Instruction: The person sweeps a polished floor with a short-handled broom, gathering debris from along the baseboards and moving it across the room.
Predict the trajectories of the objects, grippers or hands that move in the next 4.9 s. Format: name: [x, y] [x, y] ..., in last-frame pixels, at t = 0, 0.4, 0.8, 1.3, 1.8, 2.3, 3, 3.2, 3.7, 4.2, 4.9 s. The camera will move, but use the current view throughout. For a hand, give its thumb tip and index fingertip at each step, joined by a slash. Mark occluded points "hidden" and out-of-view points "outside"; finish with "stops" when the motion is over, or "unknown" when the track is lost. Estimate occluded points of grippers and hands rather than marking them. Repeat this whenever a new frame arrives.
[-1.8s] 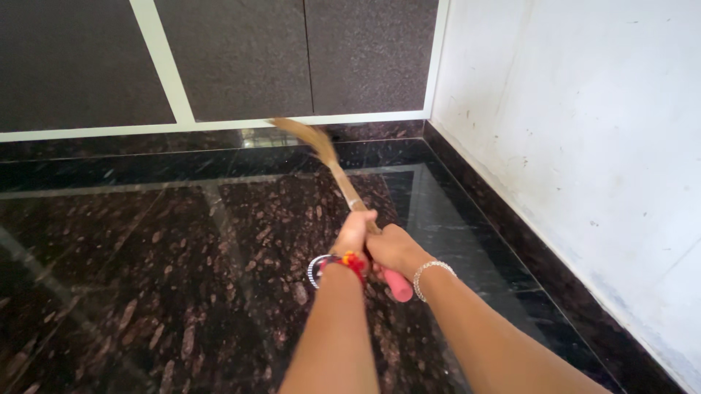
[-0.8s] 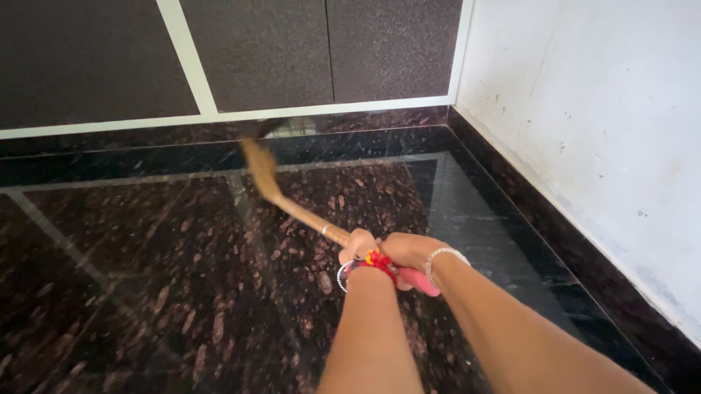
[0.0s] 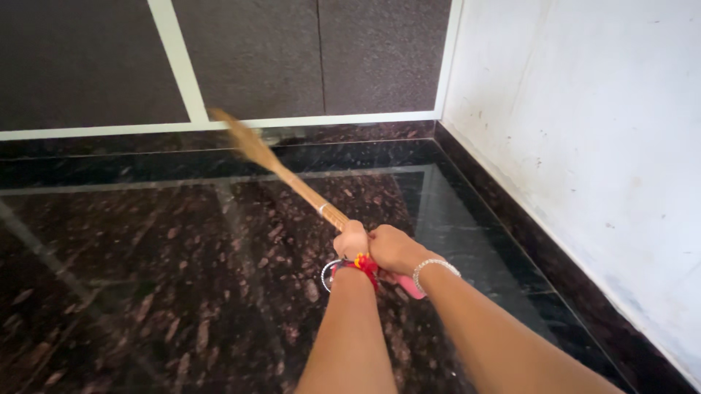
straw broom with pink handle: [303, 189] [322, 204] [277, 222] [261, 211] [372, 201] [261, 262] [346, 181] [387, 188] [352, 228] [273, 244] [392, 204]
left hand: [353, 226]/[359, 232] [363, 231]/[365, 239] [336, 237]/[335, 247] [324, 210]/[314, 222] [343, 233]/[315, 209] [346, 244]/[323, 215] [350, 239]/[324, 211] [351, 240]/[326, 210] [353, 241]/[330, 209] [355, 243]/[331, 211] [357, 246]/[336, 219]
right hand: [359, 242]/[364, 260] [374, 253]/[382, 269] [347, 249]/[351, 270] [346, 254]/[354, 268] [415, 249]/[437, 273] [419, 313]/[413, 307] [429, 249]/[436, 265] [444, 252]/[457, 266] [420, 269]/[460, 286] [417, 272]/[439, 268] [445, 248]/[470, 263]

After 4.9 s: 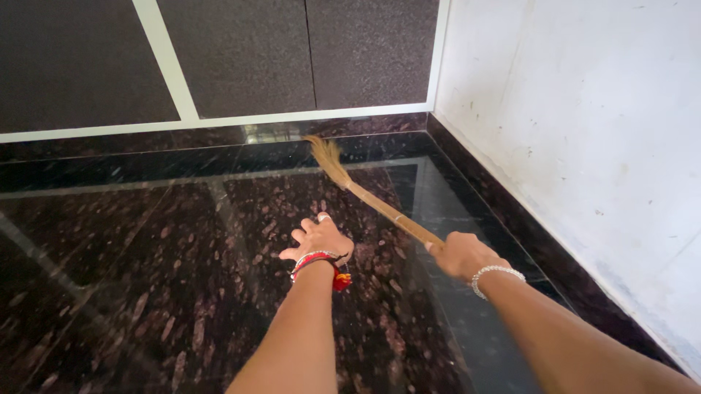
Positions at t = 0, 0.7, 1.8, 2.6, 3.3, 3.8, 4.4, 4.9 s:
straw broom with pink handle: [375, 202] [270, 231] [442, 200] [323, 220] [256, 229] [398, 195] [420, 197] [353, 200]
left hand: [341, 245]/[320, 219] [346, 251]/[316, 223] [341, 248]/[321, 223] [352, 260]/[339, 237] [344, 250]/[327, 221] [342, 248]/[329, 220] [348, 257]/[335, 231] [346, 257]/[332, 228]
right hand: [428, 245]/[452, 259] [358, 265]/[385, 271] [480, 245]/[498, 270] [393, 265]/[412, 266] [376, 260]/[397, 256] [435, 245]/[450, 254] [442, 255]/[448, 266] [396, 253]/[410, 256]

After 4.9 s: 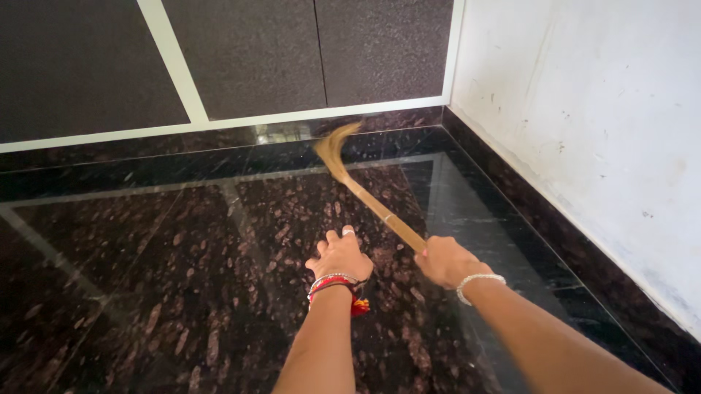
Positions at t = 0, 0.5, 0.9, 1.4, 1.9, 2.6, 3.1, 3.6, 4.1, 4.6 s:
straw broom with pink handle: [369, 200] [313, 222] [261, 252] [331, 191] [383, 212] [268, 277] [348, 210] [407, 206] [295, 256] [286, 229]
left hand: [363, 261]/[347, 231] [352, 256]/[334, 221] [351, 247]/[332, 213] [347, 243]/[328, 207] [350, 244]/[330, 208] [350, 253]/[332, 216] [353, 245]/[334, 209] [360, 240]/[340, 209] [356, 244]/[338, 214] [352, 240]/[331, 213]
right hand: [417, 256]/[431, 258] [392, 269]/[404, 262] [370, 281]/[389, 276] [426, 248]/[448, 251] [444, 258]/[472, 286] [407, 294]/[436, 299] [437, 254]/[466, 263] [461, 258]/[495, 281] [440, 313]/[450, 304] [461, 271]/[446, 258]

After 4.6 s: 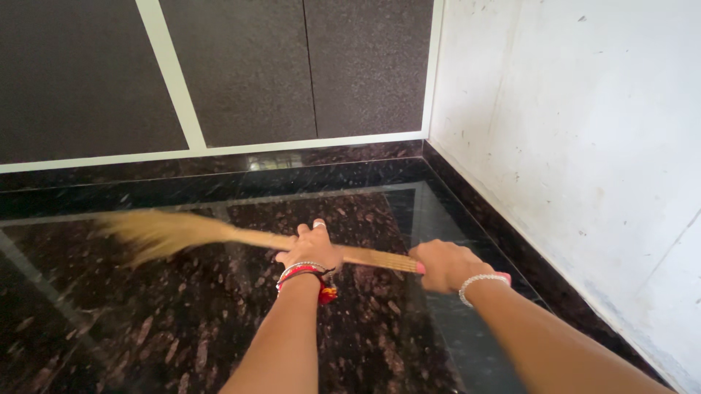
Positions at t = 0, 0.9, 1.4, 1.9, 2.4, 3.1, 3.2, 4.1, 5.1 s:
straw broom with pink handle: [279, 242] [358, 229] [267, 265] [296, 252] [374, 238] [346, 283] [345, 284] [403, 240] [348, 253]
left hand: [337, 253]/[319, 229] [342, 267]/[330, 249] [325, 253]/[326, 271] [335, 250]/[340, 255] [340, 265]/[317, 244] [336, 262]/[317, 233] [334, 262]/[317, 233] [339, 268]/[321, 239] [337, 262]/[320, 236]
right hand: [429, 278]/[418, 268] [413, 288]/[438, 286] [375, 299]/[408, 307] [378, 289]/[387, 285] [404, 269]/[423, 268] [388, 286]/[415, 298] [389, 286]/[415, 299] [427, 259]/[445, 280] [380, 273]/[391, 270]

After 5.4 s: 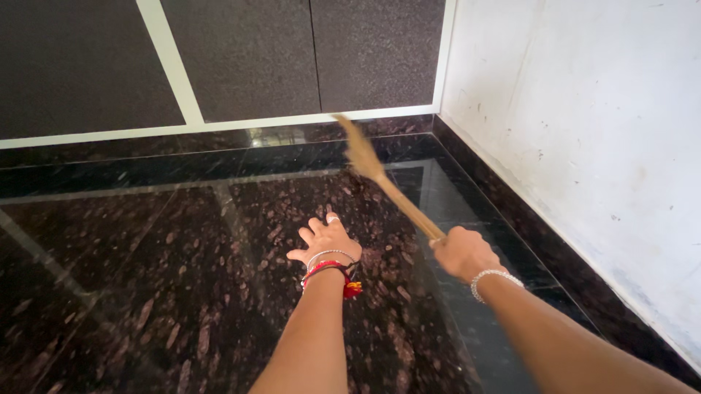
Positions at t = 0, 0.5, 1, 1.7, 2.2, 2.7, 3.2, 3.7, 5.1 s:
straw broom with pink handle: [407, 208] [396, 229] [309, 256] [318, 224] [337, 245] [256, 253] [334, 217] [342, 233] [376, 216]
left hand: [348, 249]/[328, 215] [352, 251]/[334, 225] [352, 252]/[344, 267] [328, 255]/[325, 264] [330, 267]/[328, 291] [285, 256]/[295, 279] [337, 234]/[341, 257] [340, 254]/[346, 268] [347, 258]/[333, 244]
right hand: [431, 242]/[451, 248] [417, 259]/[437, 265] [365, 286]/[375, 267] [381, 255]/[387, 255] [394, 266]/[399, 265] [385, 262]/[384, 259] [379, 243]/[385, 255] [386, 257]/[389, 265] [409, 254]/[434, 260]

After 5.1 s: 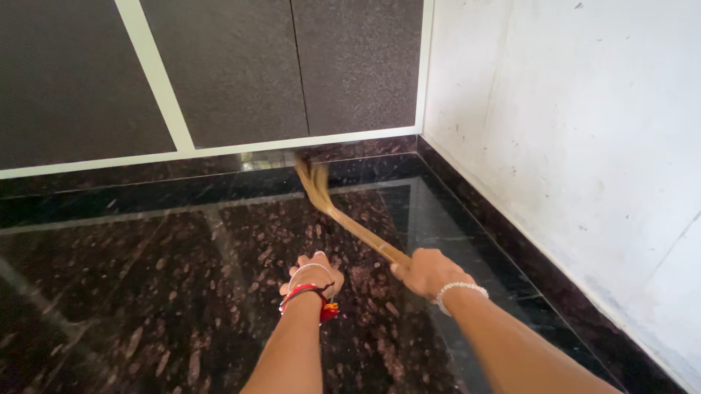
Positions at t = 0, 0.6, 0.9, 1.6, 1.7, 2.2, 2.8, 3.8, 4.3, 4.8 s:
straw broom with pink handle: [359, 231] [265, 285] [255, 259] [390, 227] [382, 227] [318, 244] [262, 259] [354, 227] [271, 263] [251, 253]
left hand: [334, 273]/[321, 260] [328, 262]/[314, 248] [321, 252]/[303, 234] [326, 264]/[308, 241] [327, 268]/[309, 245] [328, 267]/[309, 245] [324, 260]/[301, 235] [340, 280]/[327, 233] [334, 271]/[323, 231] [335, 261]/[292, 221]
right hand: [392, 266]/[417, 271] [358, 296]/[393, 298] [359, 282]/[385, 282] [410, 256]/[416, 280] [403, 259]/[414, 283] [363, 282]/[386, 291] [365, 278]/[384, 266] [387, 265]/[398, 268] [346, 284]/[357, 277] [345, 274]/[356, 265]

